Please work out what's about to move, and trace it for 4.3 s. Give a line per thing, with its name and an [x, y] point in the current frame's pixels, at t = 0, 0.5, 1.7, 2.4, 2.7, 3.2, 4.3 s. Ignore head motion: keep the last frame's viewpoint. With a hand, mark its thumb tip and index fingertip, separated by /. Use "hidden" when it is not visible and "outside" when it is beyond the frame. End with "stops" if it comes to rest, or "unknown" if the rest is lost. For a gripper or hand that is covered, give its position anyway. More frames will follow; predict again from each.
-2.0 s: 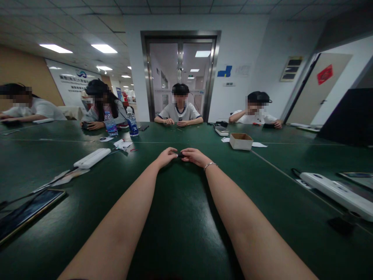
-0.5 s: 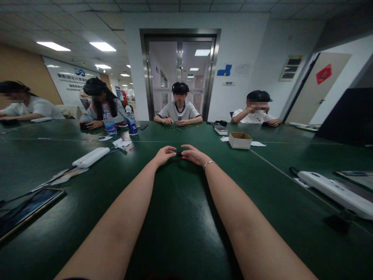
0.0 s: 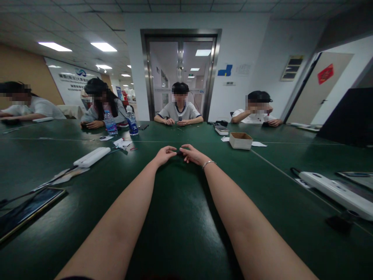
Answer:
left hand: [177, 154]/[176, 150] [177, 154]/[176, 150] [177, 154]/[177, 151] [177, 154]/[177, 151] [177, 154]/[176, 151] [177, 153]/[177, 151] [177, 151]/[175, 158]

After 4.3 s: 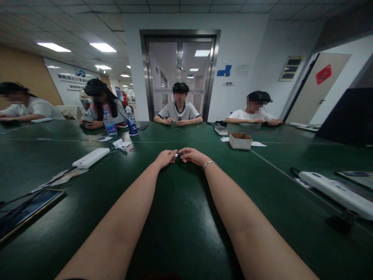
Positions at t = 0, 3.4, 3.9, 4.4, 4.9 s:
black binder clip: [178, 156] hidden hidden [43, 230] [43, 230]
black binder clip: [339, 224] [184, 155] [182, 154] stops

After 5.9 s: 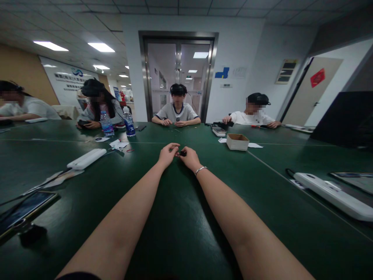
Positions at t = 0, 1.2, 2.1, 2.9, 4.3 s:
left hand: [178, 149]/[180, 147] [178, 154]/[177, 156] [177, 152]/[176, 157] [177, 151]/[175, 160] [177, 152]/[174, 160]

